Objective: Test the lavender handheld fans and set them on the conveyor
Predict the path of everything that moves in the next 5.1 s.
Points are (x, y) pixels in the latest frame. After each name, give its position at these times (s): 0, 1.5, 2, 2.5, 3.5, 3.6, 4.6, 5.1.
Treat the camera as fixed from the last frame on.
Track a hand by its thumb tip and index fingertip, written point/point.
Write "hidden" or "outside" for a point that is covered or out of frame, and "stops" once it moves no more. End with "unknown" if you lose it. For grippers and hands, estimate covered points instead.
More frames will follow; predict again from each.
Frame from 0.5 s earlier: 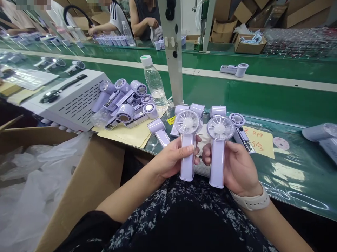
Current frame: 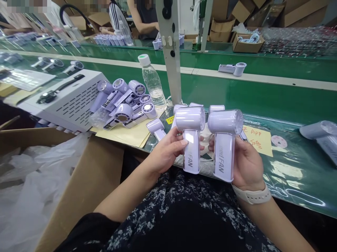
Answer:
lavender handheld fan: (191, 139) (160, 135) (185, 153) (184, 160) (118, 163) (124, 158) (122, 157) (97, 207)
clear plastic water bottle: (152, 83) (152, 83) (152, 83) (152, 83) (159, 71) (190, 121) hidden (153, 85)
left hand: (192, 141)/(191, 130) (160, 124)/(147, 106) (193, 140)/(183, 122) (198, 146)/(191, 127) (137, 148)/(133, 132) (140, 145)/(136, 130) (130, 144)/(131, 135) (106, 181)/(112, 176)

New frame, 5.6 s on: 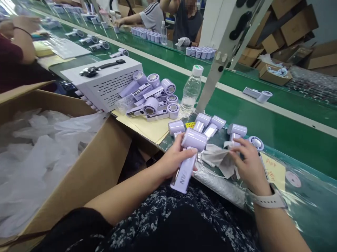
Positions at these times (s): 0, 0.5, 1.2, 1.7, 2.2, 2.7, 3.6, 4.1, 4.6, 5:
lavender handheld fan: (189, 158) (212, 180) (210, 174) (212, 166) (309, 172) outside hidden hidden hidden hidden
lavender handheld fan: (177, 130) (177, 130) (177, 130) (177, 130) (181, 137) (181, 124) (190, 146) (205, 160) (184, 145) (185, 131)
lavender handheld fan: (256, 144) (256, 144) (256, 144) (256, 144) (256, 144) (262, 152) (212, 146) (230, 160) (204, 143) (203, 127)
white wiping cloth: (220, 158) (225, 170) (219, 165) (226, 146) (216, 144) (216, 144) (226, 135) (227, 143) (225, 146) (225, 146)
white charging cable: (221, 174) (221, 174) (221, 174) (221, 174) (221, 174) (221, 174) (221, 174) (226, 171) (233, 168) (238, 165)
left hand: (199, 148)/(190, 137) (224, 181)/(215, 148) (221, 173)/(211, 148) (217, 160)/(204, 136) (180, 130)/(176, 119) (181, 123)/(171, 110) (178, 130)/(194, 154) (193, 141)/(205, 170) (171, 129)/(187, 152) (165, 123)/(191, 135)
right hand: (231, 151)/(228, 155) (215, 163)/(211, 142) (228, 150)/(220, 137) (234, 139)/(238, 122) (296, 175)/(305, 178) (252, 160)/(253, 161) (229, 137)/(225, 138) (230, 137)/(217, 137) (209, 145)/(210, 148) (208, 162)/(202, 159)

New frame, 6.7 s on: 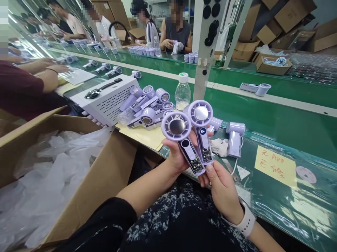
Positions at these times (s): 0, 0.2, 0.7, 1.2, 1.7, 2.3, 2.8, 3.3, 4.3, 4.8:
lavender handheld fan: (183, 141) (176, 126) (171, 129) (195, 143) (193, 146) (197, 147) (191, 144) (193, 146) (196, 152) (176, 143)
lavender handheld fan: (202, 130) (188, 120) (222, 142) (233, 150) (232, 152) (232, 155) (230, 158) (229, 156) (236, 160) (225, 149)
white charging cable: (235, 167) (236, 161) (245, 143) hidden hidden hidden hidden hidden hidden hidden
left hand: (162, 136)/(195, 145) (163, 123)/(187, 130) (176, 133)/(183, 133) (195, 138)/(199, 146) (202, 163)/(202, 145) (206, 165)/(203, 148) (200, 153)/(196, 145) (200, 157)/(201, 145) (194, 152)/(192, 147) (190, 152)/(187, 143)
right hand: (207, 161)/(205, 177) (209, 151)/(208, 158) (210, 154)/(211, 142) (234, 150)/(223, 149) (225, 161)/(221, 152) (226, 167)/(219, 159) (228, 164)/(218, 162) (227, 163)/(219, 159) (254, 159)/(230, 162) (220, 154)/(218, 146)

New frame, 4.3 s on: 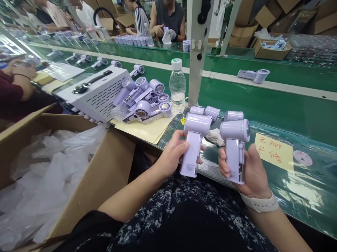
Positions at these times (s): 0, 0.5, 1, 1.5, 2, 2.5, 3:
lavender handheld fan: (194, 142) (173, 134) (203, 151) (197, 149) (201, 148) (207, 150) (206, 148)
lavender handheld fan: (235, 147) (223, 138) (234, 157) (229, 154) (237, 158) (242, 153) (233, 151)
left hand: (192, 142)/(189, 137) (188, 142)/(184, 134) (199, 148)/(211, 147) (203, 153)/(208, 148) (198, 149)/(207, 145) (208, 155)/(207, 141) (208, 152)/(205, 143)
right hand: (253, 145)/(228, 150) (219, 143)/(217, 136) (245, 157)/(220, 152) (235, 150)/(224, 152) (244, 150)/(229, 158) (254, 151)/(240, 143) (244, 146)/(241, 133)

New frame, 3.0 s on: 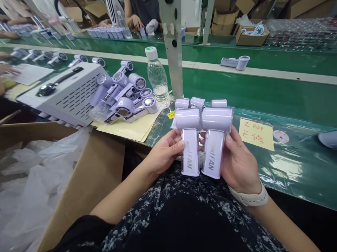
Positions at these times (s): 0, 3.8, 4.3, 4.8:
lavender handheld fan: (215, 139) (157, 133) (180, 124) (188, 135)
right hand: (224, 132)/(222, 120) (153, 144)/(158, 144) (180, 141)/(186, 122) (189, 149)/(191, 137)

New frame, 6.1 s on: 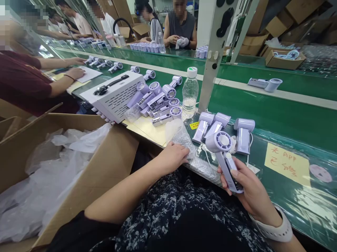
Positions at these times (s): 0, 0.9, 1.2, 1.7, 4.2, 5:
lavender handheld fan: (223, 158) (215, 157) (197, 155) (196, 161) hidden hidden
bubble wrap bag: (180, 137) (174, 143) (169, 143) (166, 126) hidden hidden
bubble wrap bag: hidden hidden hidden hidden (43, 144) (84, 144)
left hand: (188, 163)/(184, 160) (190, 153)/(190, 153) (184, 141)/(185, 138) (182, 151)/(196, 141) (36, 138)/(35, 138) (87, 145)/(85, 136)
right hand: (228, 166)/(221, 161) (216, 170)/(215, 159) (204, 166)/(202, 157) (190, 152)/(190, 166) (146, 157)/(152, 153) (147, 143)/(156, 142)

